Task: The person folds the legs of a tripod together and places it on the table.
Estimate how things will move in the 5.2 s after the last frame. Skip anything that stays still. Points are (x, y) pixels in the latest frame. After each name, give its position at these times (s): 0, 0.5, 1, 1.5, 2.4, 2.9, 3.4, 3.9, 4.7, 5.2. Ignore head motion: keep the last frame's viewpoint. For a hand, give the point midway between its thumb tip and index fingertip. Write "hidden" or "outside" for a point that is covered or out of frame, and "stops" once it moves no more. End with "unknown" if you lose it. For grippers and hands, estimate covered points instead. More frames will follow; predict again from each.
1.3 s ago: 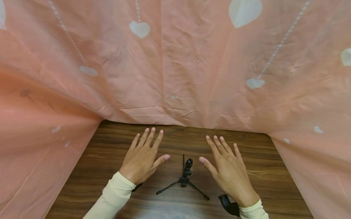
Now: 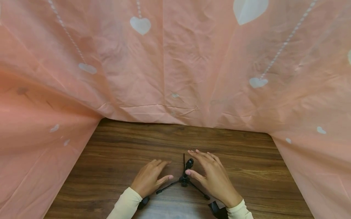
black mini tripod: (185, 179) (185, 179) (185, 178) (185, 178) (185, 178) (185, 176) (185, 175) (184, 174) (182, 174) (181, 173)
left hand: (175, 169) (177, 180) (179, 184) (182, 183) (181, 182) (182, 180) (182, 180) (181, 178) (181, 176) (181, 174)

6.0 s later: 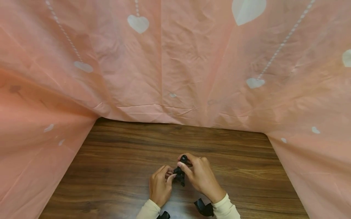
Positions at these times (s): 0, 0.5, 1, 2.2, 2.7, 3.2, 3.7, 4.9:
left hand: (179, 174) (177, 172) (176, 156) (192, 160) (192, 160) (191, 160) (191, 158) (189, 163)
right hand: (181, 163) (183, 163) (191, 173) (186, 180) (185, 181) (191, 176) (194, 175) (193, 176)

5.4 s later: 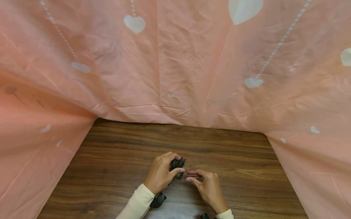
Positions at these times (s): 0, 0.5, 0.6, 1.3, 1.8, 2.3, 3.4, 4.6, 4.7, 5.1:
right hand: (190, 176) (186, 178) (185, 179) (183, 179) (186, 178) (190, 176) (189, 177) (183, 181) stops

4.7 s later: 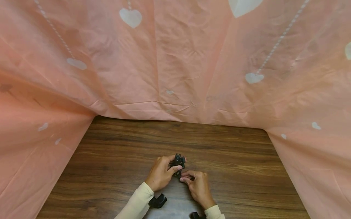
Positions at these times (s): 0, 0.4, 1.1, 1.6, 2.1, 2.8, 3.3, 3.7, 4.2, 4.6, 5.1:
black mini tripod: (178, 168) (178, 168) (176, 168) (178, 158) (178, 156) (176, 157) (175, 156) (173, 159) (171, 164) (169, 169) (168, 174)
left hand: (187, 163) (186, 159) (183, 158) (177, 148) (171, 144) (166, 147) (161, 150) (159, 154) (157, 163) (155, 168) (155, 173)
right hand: (183, 178) (185, 176) (190, 176) (190, 169) (188, 167) (190, 166) (196, 163) (197, 163) (194, 168) (190, 173) (188, 177)

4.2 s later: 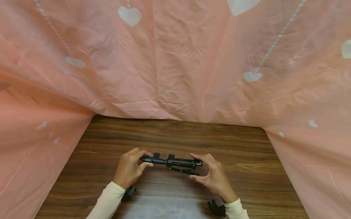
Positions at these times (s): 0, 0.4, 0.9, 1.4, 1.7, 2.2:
black mini tripod: (171, 162) (168, 167) (167, 173) stops
left hand: (156, 161) (154, 166) (154, 172) stops
right hand: (194, 166) (190, 171) (188, 176) stops

